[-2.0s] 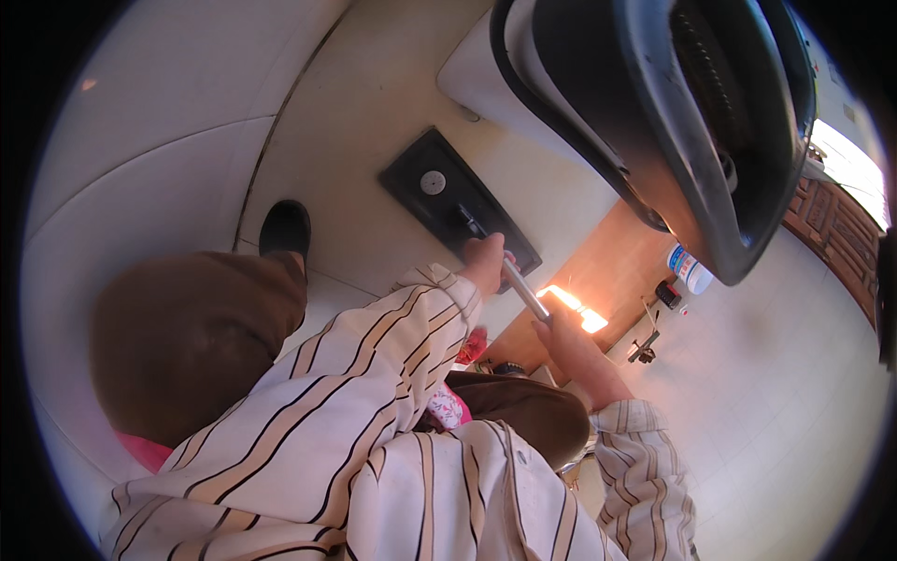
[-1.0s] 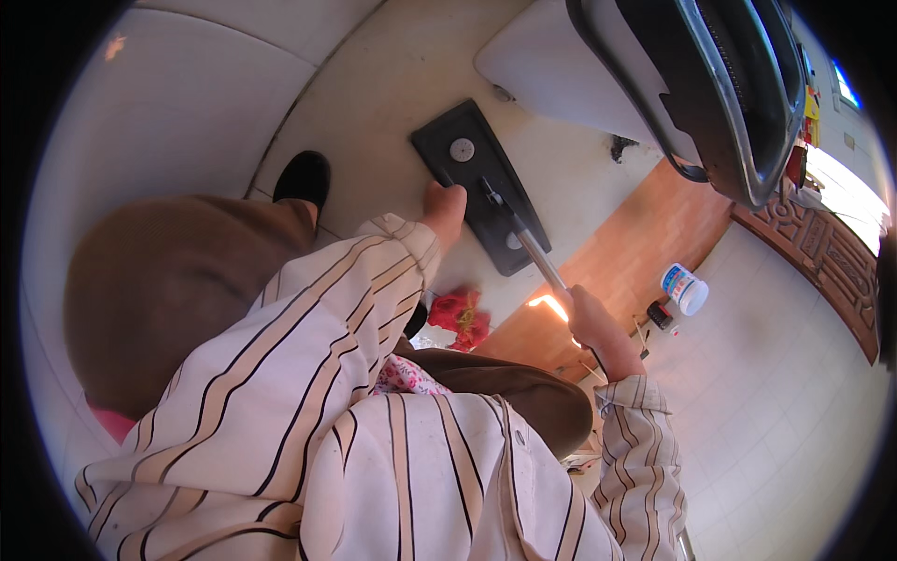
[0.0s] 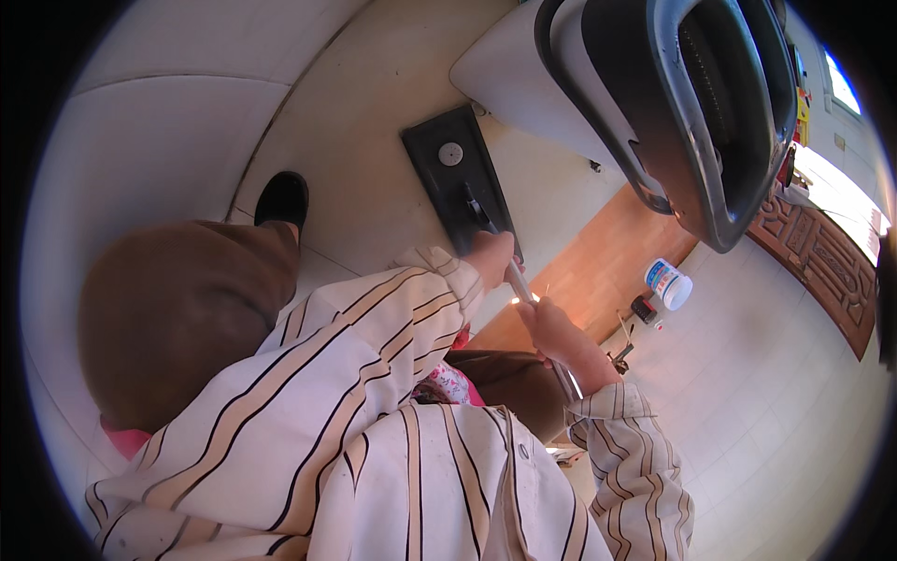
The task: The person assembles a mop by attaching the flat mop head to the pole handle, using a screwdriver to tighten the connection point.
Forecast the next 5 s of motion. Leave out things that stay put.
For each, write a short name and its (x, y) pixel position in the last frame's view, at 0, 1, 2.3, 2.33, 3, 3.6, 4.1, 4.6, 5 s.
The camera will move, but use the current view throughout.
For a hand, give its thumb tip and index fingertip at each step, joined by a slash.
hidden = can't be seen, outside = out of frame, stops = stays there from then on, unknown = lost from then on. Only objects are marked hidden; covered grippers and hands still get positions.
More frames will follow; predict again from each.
metal mop pole: (533, 310) (529, 306) (529, 318) (528, 317) (525, 300) (517, 300) (506, 291) (506, 289) (507, 299)
left hand: (508, 236)/(507, 246) (511, 235)/(506, 244) (507, 243)/(505, 248) (508, 242)/(506, 247) (509, 229)/(499, 244) (473, 225)/(500, 224) (467, 220)/(495, 216) (416, 195)/(416, 187) (442, 181)/(438, 186)
right hand: (520, 302)/(535, 320) (519, 306)/(534, 319) (514, 306)/(528, 325) (517, 306)/(531, 323) (516, 299)/(533, 310) (501, 298)/(516, 302) (489, 284)/(502, 285) (496, 288)/(508, 291) (507, 296)/(502, 311)

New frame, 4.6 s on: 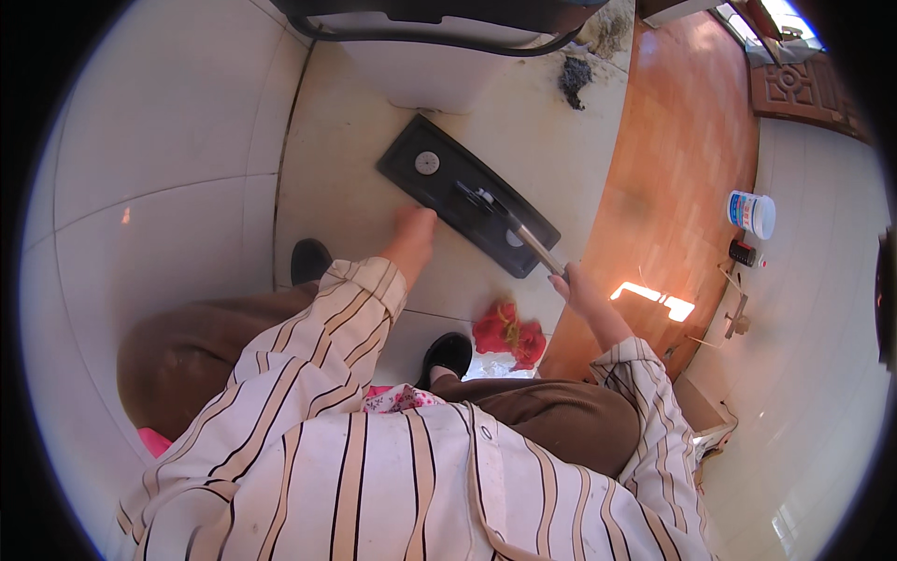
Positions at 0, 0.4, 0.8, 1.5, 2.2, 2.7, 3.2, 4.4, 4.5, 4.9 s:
black flat mop head: (468, 195) (468, 195) (466, 194) (445, 202) (441, 206) (440, 209) (441, 214) stops
metal mop pole: (565, 276) (568, 285) (565, 284) (563, 296) (560, 300) (547, 299) (552, 280) (547, 298) (551, 298) (543, 305)
left hand: (435, 221)/(431, 213) (448, 196)/(448, 203) (461, 191)/(460, 182) (446, 181)/(446, 179) (445, 173)/(439, 171) (426, 193)/(427, 181) (421, 208)/(414, 209) (470, 223)/(471, 238) (469, 223)/(470, 238) (473, 217)/(474, 238)
right hand: (552, 278)/(570, 278) (564, 281)/(570, 301) (569, 274)/(572, 302) (564, 281)/(570, 311) (561, 278)/(567, 319) (543, 287)/(552, 313) (546, 278)/(559, 287) (535, 304)/(556, 299) (536, 302)/(558, 298) (529, 309)/(550, 307)

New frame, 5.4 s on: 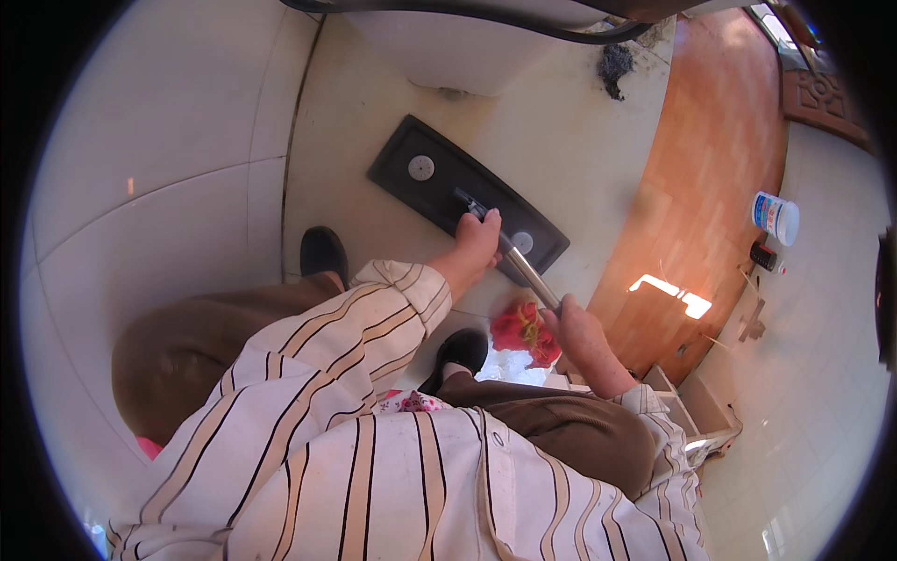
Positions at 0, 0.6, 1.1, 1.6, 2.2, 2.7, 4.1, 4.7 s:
left hand: (498, 209)/(494, 227) (493, 205)/(492, 224) (494, 210)/(491, 226) (486, 215)/(486, 226) (447, 215)/(446, 197) (457, 205)/(468, 198) (457, 225)/(465, 225) (457, 221)/(465, 220)
right hand: (544, 313)/(567, 314) (546, 308)/(568, 306) (549, 308)/(569, 304) (548, 310)/(566, 305) (547, 293)/(557, 291) (553, 293)/(557, 289) (554, 310)/(560, 301) (523, 298)/(544, 292)

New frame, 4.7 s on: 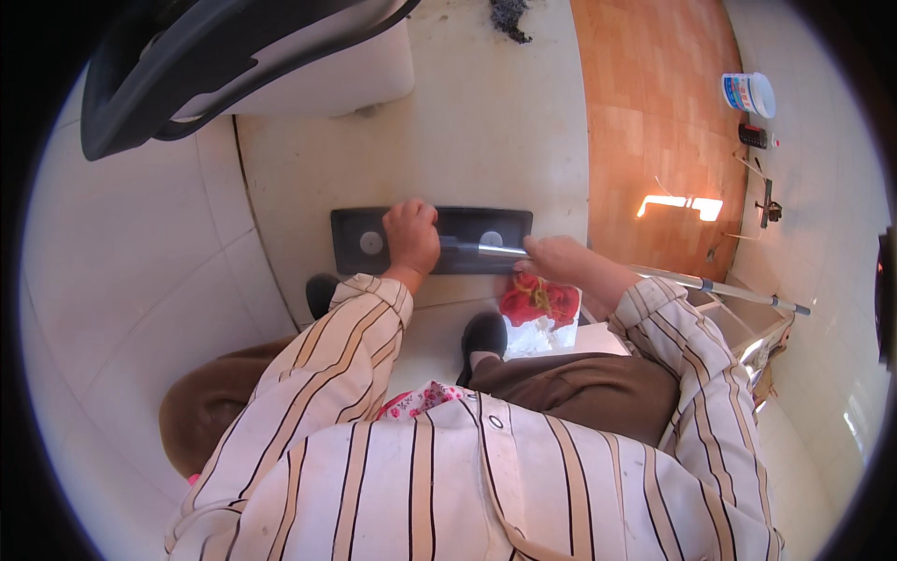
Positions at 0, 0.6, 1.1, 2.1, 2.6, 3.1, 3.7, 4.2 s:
black flat mop head: (432, 241) (432, 241) (430, 183) (424, 192) (414, 204) (441, 210) stops
metal mop pole: (561, 258) (560, 252) (552, 201) (537, 138) (528, 132) (546, 132) (588, 132) (694, 176)
left hand: (430, 223)/(437, 218) (439, 254)/(438, 240) (423, 201)/(418, 187) (428, 213)/(412, 201) (388, 163)/(408, 185) (416, 111)/(440, 151) (538, 126)/(562, 129) (710, 202)/(721, 180)
right hand: (520, 269)/(540, 255) (518, 263)/(535, 247) (503, 208)/(519, 191) (500, 151)/(495, 150) (496, 142)/(493, 139) (524, 127)/(522, 127) (566, 125)/(568, 119) (633, 143)/(650, 136)

